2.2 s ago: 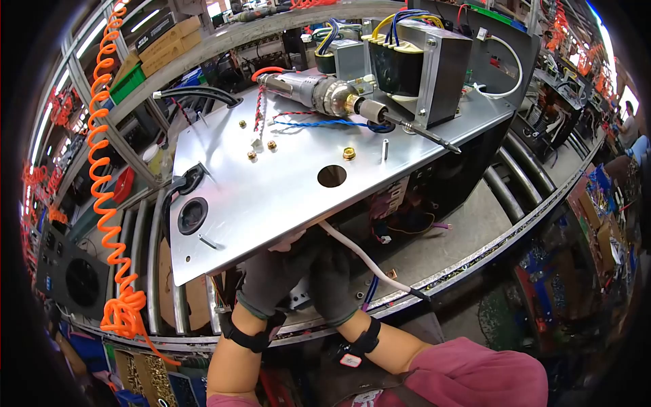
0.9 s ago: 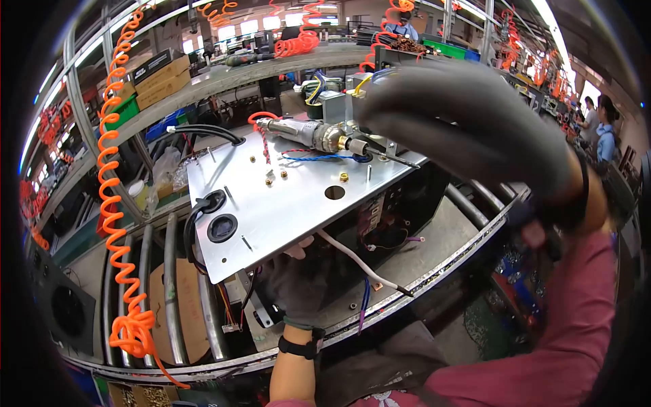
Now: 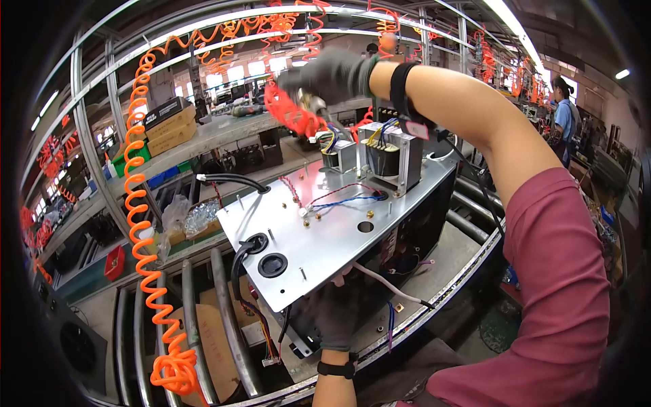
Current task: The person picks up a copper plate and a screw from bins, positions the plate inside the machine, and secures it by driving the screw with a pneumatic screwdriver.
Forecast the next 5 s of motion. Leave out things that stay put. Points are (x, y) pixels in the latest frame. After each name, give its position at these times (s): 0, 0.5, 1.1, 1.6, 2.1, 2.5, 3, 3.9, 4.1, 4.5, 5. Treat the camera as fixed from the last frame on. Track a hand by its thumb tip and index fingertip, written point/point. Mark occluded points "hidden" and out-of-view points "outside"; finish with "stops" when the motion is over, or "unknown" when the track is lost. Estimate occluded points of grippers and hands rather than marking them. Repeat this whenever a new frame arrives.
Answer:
pneumatic screwdriver: (313, 103) (477, 116) (592, 159) (423, 317) (413, 317) (411, 319) (413, 322) (404, 327) (404, 325) (406, 321) (417, 328)
left hand: (354, 284)/(342, 277) (352, 288)/(339, 271) (350, 291)/(339, 271) (354, 292)/(341, 273) (356, 294)/(340, 278) (356, 293)/(342, 277) (348, 290)/(333, 276) (340, 288)/(331, 274) (349, 289)/(340, 273) stops

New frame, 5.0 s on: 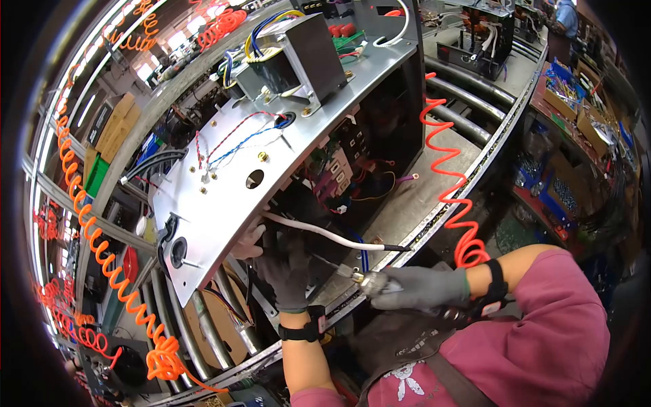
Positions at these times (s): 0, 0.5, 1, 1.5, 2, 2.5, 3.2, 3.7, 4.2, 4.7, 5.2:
pneumatic screwdriver: (382, 285) (437, 194) (425, 179) (425, 179) (425, 179) (427, 197) (432, 191) (425, 187) (424, 176) stops
left hand: (295, 239)/(272, 226) (298, 234)/(276, 224) (289, 236)/(274, 226) (277, 229)/(273, 219) (285, 247)/(273, 229) (294, 260)/(276, 255) (354, 274)/(348, 265) (381, 245)/(368, 240) (382, 248)/(371, 243) (358, 279)/(345, 272) (274, 275)/(269, 260)
right hand: (377, 302)/(380, 302) (444, 199)/(428, 190) (397, 279)/(377, 269) (289, 241)/(288, 239) (408, 247)/(391, 237) (432, 196)/(411, 185) (438, 196)/(420, 183) (435, 192)/(415, 179) (409, 245)/(394, 234) (364, 269)/(346, 243) (299, 255)/(290, 244)

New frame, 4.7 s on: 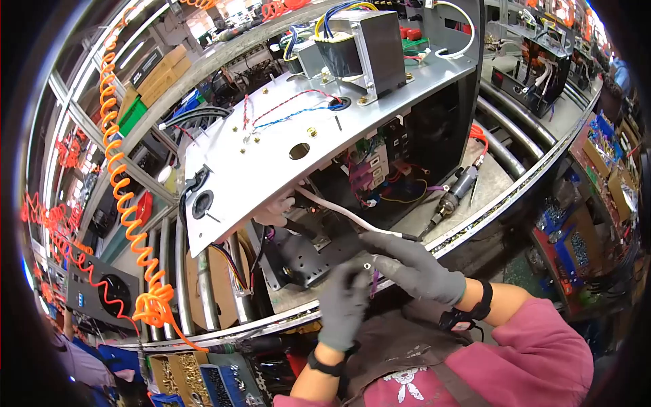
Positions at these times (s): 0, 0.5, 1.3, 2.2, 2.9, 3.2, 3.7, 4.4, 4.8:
left hand: (369, 275)/(359, 265) (291, 250)/(289, 235) (306, 218)/(291, 201) (292, 230)/(298, 213) (299, 234)/(296, 215) (301, 234)/(300, 215) (305, 219)/(305, 206) (308, 221)/(301, 200) (303, 244)/(292, 222)
right hand: (380, 265)/(368, 236) (320, 237)/(312, 224) (320, 229)/(307, 225) (316, 232)/(303, 231) (313, 246)/(305, 238) (320, 260)/(310, 244) (316, 250)/(313, 233) (319, 238)/(316, 213) (312, 234)/(311, 213)

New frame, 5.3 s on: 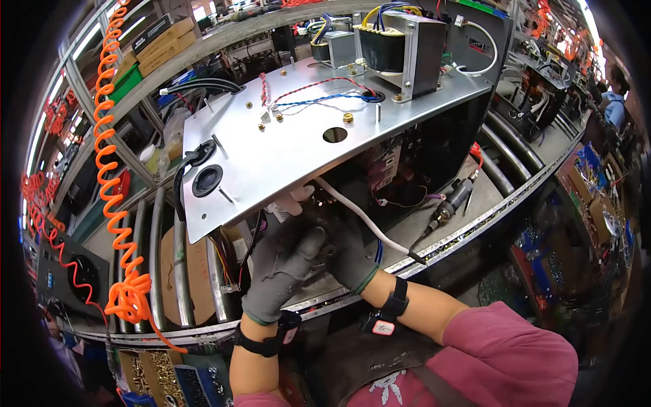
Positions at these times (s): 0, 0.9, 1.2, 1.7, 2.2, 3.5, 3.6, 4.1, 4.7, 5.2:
left hand: (324, 235)/(320, 219) (294, 212)/(289, 199) (297, 212)/(288, 202) (286, 213)/(273, 199) (299, 231)/(275, 218) (309, 212)/(290, 203) (301, 211)/(292, 203) (294, 202)/(293, 196) (298, 210)/(288, 198) (298, 218)/(284, 200)
right hand: (321, 230)/(316, 213) (317, 245)/(316, 219) (316, 245)/(313, 226) (317, 249)/(311, 231) (320, 255)/(313, 237) (321, 234)/(317, 209) (320, 235)/(315, 211) (320, 235)/(314, 217) (324, 231)/(319, 213) (327, 213)/(316, 200)

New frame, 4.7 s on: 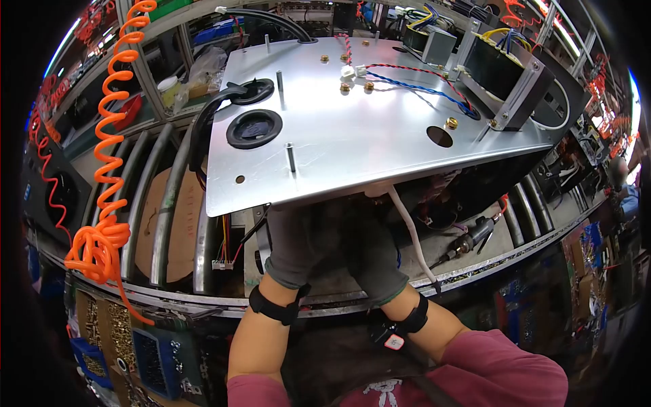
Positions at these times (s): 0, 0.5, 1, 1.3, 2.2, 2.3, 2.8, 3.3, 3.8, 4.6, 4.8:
white sleeved cable with black tip: (414, 237) (414, 237) (414, 237) (414, 237) (414, 237) (414, 237) (414, 237) (429, 236) (448, 226) (480, 244) (481, 229)
left hand: (342, 202)/(334, 184) (334, 209)/(323, 183) (336, 202)/(334, 184) (340, 195)/(337, 181) (350, 189)/(353, 180) (348, 196)/(354, 185) (338, 199)/(346, 174) (346, 193)/(354, 182) (352, 195)/(349, 174) (334, 205)/(340, 181) (335, 196)/(341, 182)
right hand: (347, 229)/(347, 207) (363, 213)/(353, 193) (342, 237)/(345, 204) (348, 236)/(351, 200) (349, 224)/(347, 215) (341, 234)/(340, 214) (380, 253)/(370, 215) (375, 240)/(382, 179) (386, 238)/(376, 182) (369, 212)/(367, 196) (376, 203)/(374, 182)

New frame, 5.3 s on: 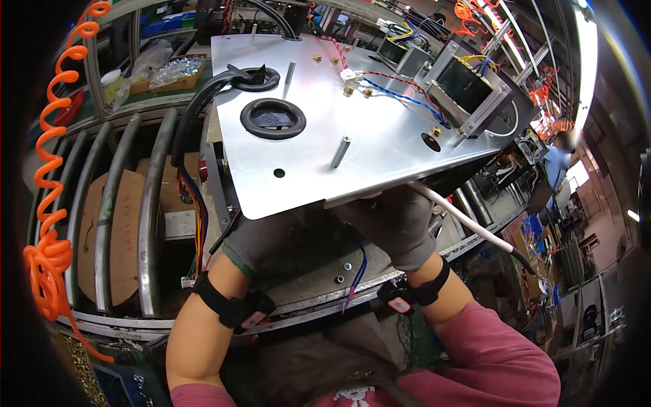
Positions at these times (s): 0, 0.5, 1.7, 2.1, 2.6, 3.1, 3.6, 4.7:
small steel nut: (340, 279) (340, 279) (340, 279) (340, 279) (340, 279) (371, 259) (364, 269) hidden
white sleeved cable with black tip: (473, 226) (478, 212) (493, 206) (486, 204) (428, 226) (434, 230) stops
left hand: (309, 215)/(320, 189) (332, 225)/(344, 217) (339, 196)/(351, 199) (330, 200)/(352, 196) (353, 270)/(345, 256) (357, 272)/(354, 264) (356, 275)/(352, 265) (356, 250)/(350, 241)
right hand: (335, 200)/(351, 178) (351, 196)/(360, 167) (375, 189)/(390, 179) (370, 190)/(376, 189) (414, 238)/(415, 237) (373, 259)/(374, 254) (370, 263)/(369, 257) (355, 240)/(347, 229)

